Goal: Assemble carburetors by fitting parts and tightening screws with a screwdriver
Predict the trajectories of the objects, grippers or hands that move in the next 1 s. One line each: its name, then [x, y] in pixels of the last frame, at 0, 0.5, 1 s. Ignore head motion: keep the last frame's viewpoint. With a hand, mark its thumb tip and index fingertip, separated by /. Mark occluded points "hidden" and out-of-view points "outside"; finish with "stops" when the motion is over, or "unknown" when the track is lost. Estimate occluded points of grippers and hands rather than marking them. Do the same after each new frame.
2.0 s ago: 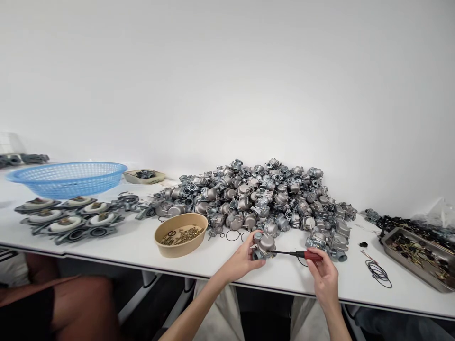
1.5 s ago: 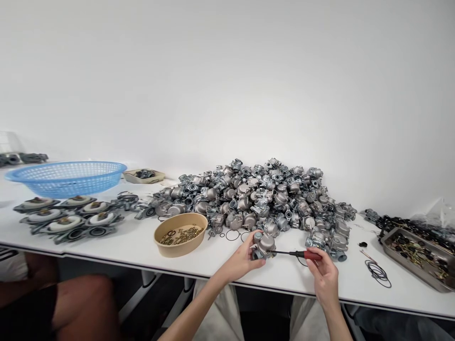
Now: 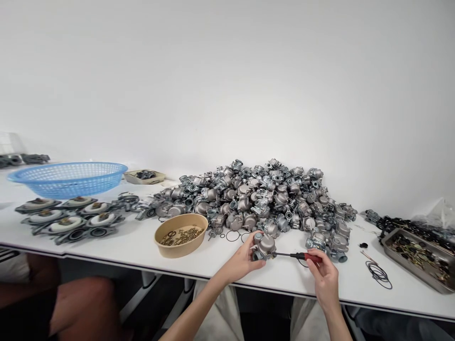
red and black screwdriver: [299, 256] [312, 253] [291, 255]
right hand: [308, 258]/[309, 253] [321, 258]/[321, 257] [291, 257]/[289, 262]

